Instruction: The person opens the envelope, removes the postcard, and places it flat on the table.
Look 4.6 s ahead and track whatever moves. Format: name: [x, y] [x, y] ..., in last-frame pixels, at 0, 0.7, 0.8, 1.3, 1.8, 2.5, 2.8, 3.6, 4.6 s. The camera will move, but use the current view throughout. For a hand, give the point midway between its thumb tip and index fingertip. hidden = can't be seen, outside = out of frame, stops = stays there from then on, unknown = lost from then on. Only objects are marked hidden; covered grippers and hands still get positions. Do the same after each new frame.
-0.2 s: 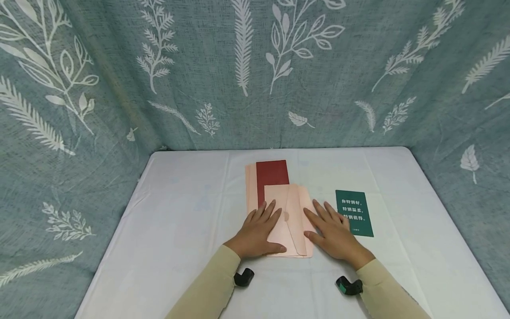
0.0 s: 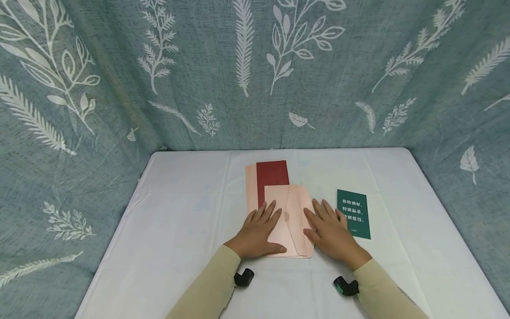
right hand: [293, 218] [277, 222] [277, 222] [279, 220] [286, 216] [297, 213] stops

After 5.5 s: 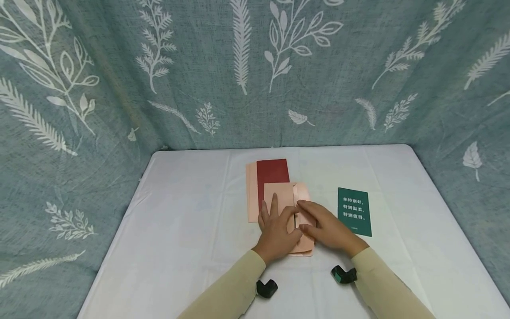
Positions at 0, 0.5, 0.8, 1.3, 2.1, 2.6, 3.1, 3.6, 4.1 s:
right hand: [288, 211] [282, 208] [282, 209] [281, 210] [282, 210] [283, 210] [287, 210] [294, 211] [298, 212]

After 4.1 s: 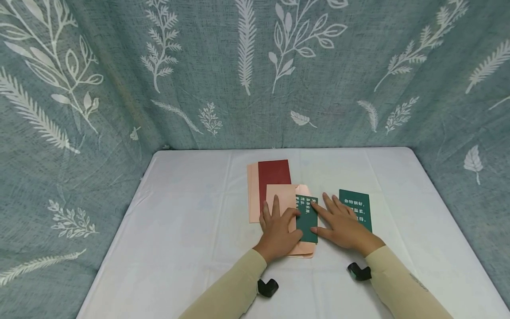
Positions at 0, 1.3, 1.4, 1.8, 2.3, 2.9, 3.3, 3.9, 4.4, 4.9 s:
green postcard with white text: [306, 219] [310, 219] [310, 219] [311, 218] [309, 217] [317, 212] [326, 210] [341, 208] [354, 211] [354, 213]
right hand: [300, 213] [320, 192] [321, 193] [311, 205] [310, 208] [318, 204] [329, 203] [346, 202] [356, 204] [359, 206]

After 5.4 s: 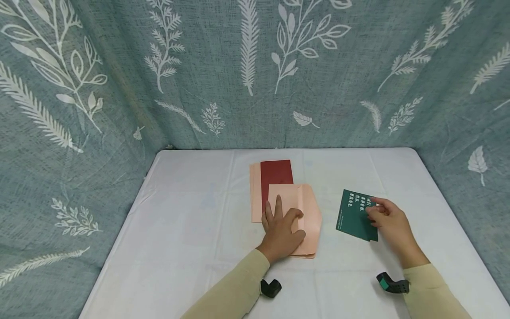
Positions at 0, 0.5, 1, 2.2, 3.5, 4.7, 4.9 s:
pink envelope: [292, 221] [292, 222] [293, 220] [303, 222] stops
dark red envelope: [276, 179] [276, 179] [276, 179] [276, 179] [274, 178] [254, 173] [250, 169]
right hand: [354, 202] [299, 213] stops

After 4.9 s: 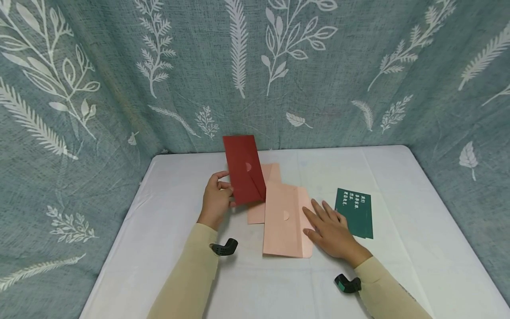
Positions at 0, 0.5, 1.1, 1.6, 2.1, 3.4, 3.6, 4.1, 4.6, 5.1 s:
dark red envelope: [245, 170] [243, 165] [247, 164] [261, 177] [274, 196] [282, 219] stops
left hand: [222, 179] [219, 175] [223, 176] [235, 186] [247, 202] [255, 220] [261, 217] [271, 227] [269, 227] unknown

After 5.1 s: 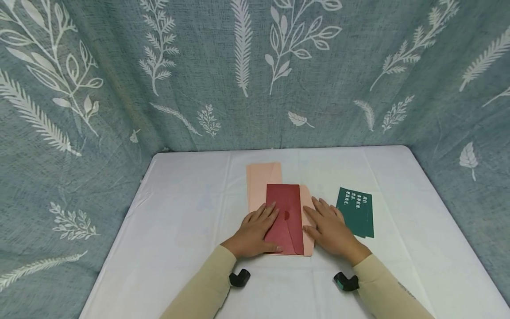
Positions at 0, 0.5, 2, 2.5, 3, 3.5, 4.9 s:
right hand: [293, 215] [276, 218] unknown

